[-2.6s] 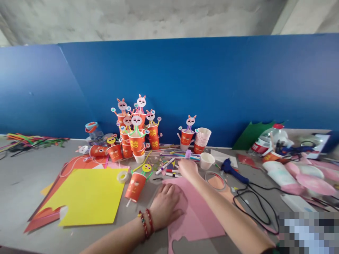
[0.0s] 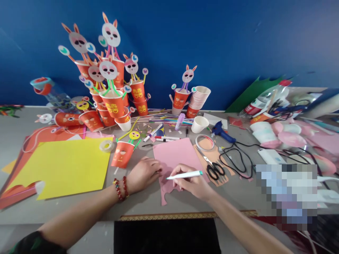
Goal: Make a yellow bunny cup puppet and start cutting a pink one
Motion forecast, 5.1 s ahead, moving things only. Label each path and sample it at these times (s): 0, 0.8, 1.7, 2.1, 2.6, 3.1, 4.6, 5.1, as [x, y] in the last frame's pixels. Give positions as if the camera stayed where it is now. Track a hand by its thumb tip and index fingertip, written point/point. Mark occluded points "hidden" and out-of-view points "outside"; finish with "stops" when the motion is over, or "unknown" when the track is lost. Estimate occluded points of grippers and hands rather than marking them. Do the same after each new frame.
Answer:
right hand: [174, 179]/[174, 179] [169, 175]/[171, 180] [169, 175]/[171, 180] [169, 175]/[171, 181] stops

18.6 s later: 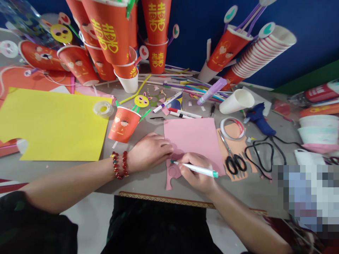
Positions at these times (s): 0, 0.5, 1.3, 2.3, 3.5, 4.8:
white marker with teal end: [198, 169] [199, 170] [200, 169] [214, 167] [208, 175] [212, 176]
left hand: [173, 154]/[169, 154] [173, 154]/[168, 154] [173, 154]/[169, 154] [173, 155]/[169, 155] [171, 165]/[188, 167] [171, 165]/[187, 167]
right hand: [183, 162]/[183, 170] [183, 163]/[184, 171] [184, 161]/[185, 170] [194, 162]/[195, 164] [191, 168]/[192, 175] [196, 169]/[197, 178]

